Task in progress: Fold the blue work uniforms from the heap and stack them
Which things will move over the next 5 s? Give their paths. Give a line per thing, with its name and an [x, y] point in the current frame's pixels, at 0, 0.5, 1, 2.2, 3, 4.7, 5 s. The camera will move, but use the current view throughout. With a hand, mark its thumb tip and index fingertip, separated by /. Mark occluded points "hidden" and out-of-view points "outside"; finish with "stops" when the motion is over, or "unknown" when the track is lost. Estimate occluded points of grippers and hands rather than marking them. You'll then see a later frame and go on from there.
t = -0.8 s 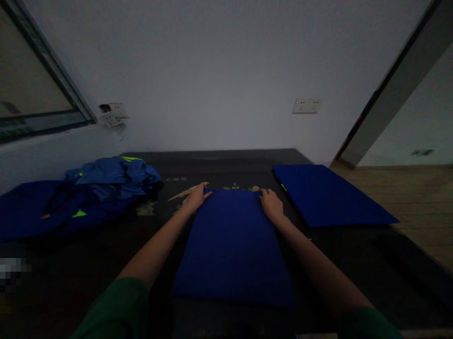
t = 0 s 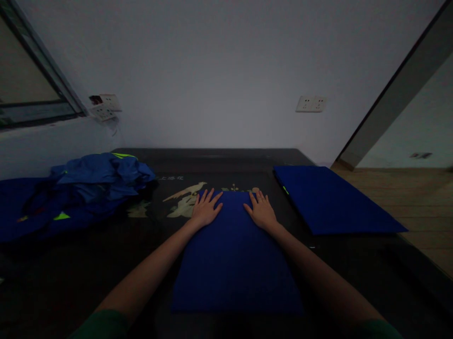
folded dark blue uniform: [236, 248] [234, 235] [232, 233] [232, 233] [232, 233] [283, 212] [345, 193]
left hand: [222, 204]/[222, 193] [218, 207]/[221, 198] [220, 235]/[226, 219] [229, 276]/[234, 243] [237, 293]/[237, 242] [246, 180]/[250, 178] [305, 164]/[303, 158]
right hand: [244, 204]/[251, 193] [242, 203]/[243, 190] [248, 230]/[248, 212] [238, 274]/[231, 242] [236, 291]/[231, 243] [324, 208]/[313, 188] [387, 187]/[372, 175]

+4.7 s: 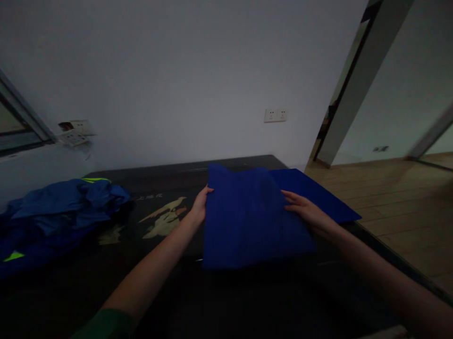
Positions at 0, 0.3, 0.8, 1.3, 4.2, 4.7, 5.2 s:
folded dark blue uniform: [251, 217] [306, 191] [302, 200] [304, 200] [283, 202] stops
light blue shirt with reflective stripes: [71, 204] [71, 204] [71, 204] [71, 204] [162, 192] [210, 246] [218, 252]
left hand: [216, 190]/[220, 187] [268, 169]/[268, 163] [272, 190]/[264, 179] [270, 192]/[267, 180] [74, 116]/[100, 115] [141, 189]/[148, 182] unknown
right hand: [284, 207]/[275, 190] [335, 182]/[323, 172] [330, 197]/[323, 189] [330, 191]/[322, 187] [214, 251]/[222, 210] [233, 224]/[231, 223] [240, 219]/[237, 215]

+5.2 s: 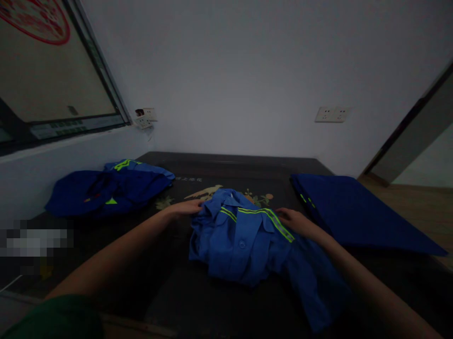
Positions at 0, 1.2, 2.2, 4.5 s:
light blue shirt with reflective stripes: [249, 242] [242, 254] [237, 250] [231, 247]
right hand: [280, 217]/[275, 212] [303, 226]/[296, 221] [273, 226]/[270, 222] unknown

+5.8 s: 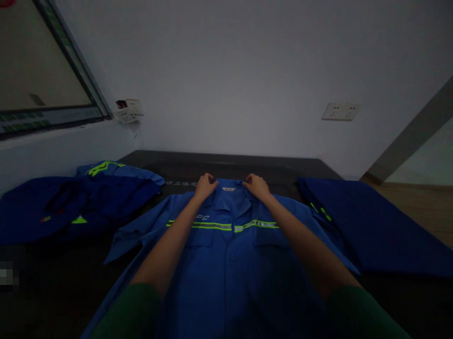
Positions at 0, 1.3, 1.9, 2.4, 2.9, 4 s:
left hand: [218, 184]/[214, 181] [228, 213]/[231, 210] [228, 206]/[232, 201] [243, 205]/[240, 202] [215, 187]/[216, 181] [222, 191]/[221, 184]
right hand: [247, 184]/[248, 181] [237, 213]/[236, 210] [241, 198]/[239, 196] [246, 184]/[246, 179] [241, 178]/[241, 176] [247, 178]/[241, 179]

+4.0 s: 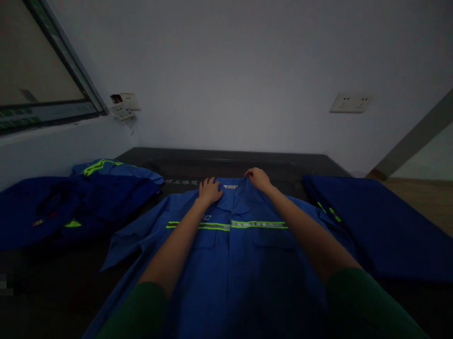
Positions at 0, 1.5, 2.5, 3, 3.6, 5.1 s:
left hand: [223, 190]/[222, 183] [240, 187]/[241, 178] [245, 187]/[247, 181] [248, 190]/[246, 180] [246, 181]/[244, 176] [202, 205]/[203, 194]
right hand: [249, 176]/[243, 177] [246, 179]/[245, 176] [249, 186]/[248, 183] [251, 183]/[246, 179] [254, 200]/[248, 192] [265, 206]/[266, 195]

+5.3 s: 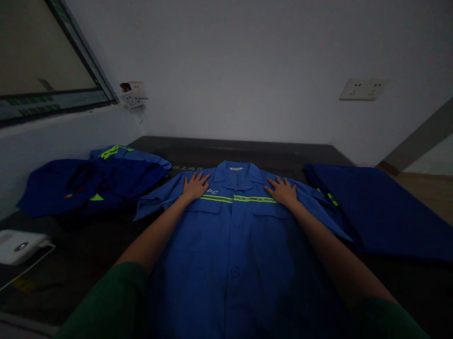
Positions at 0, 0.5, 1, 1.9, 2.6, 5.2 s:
light blue shirt with reflective stripes: [232, 243] [232, 243] [234, 242] [233, 243] [233, 244] [243, 270]
left hand: [208, 183]/[210, 174] [176, 179]/[176, 171] [147, 175]/[151, 176] [163, 175]/[166, 171] [196, 186]/[198, 178] outside
right hand: [265, 187]/[268, 178] [262, 180]/[264, 174] [208, 201]/[209, 191] [208, 200]/[209, 190] [277, 183]/[274, 176] outside

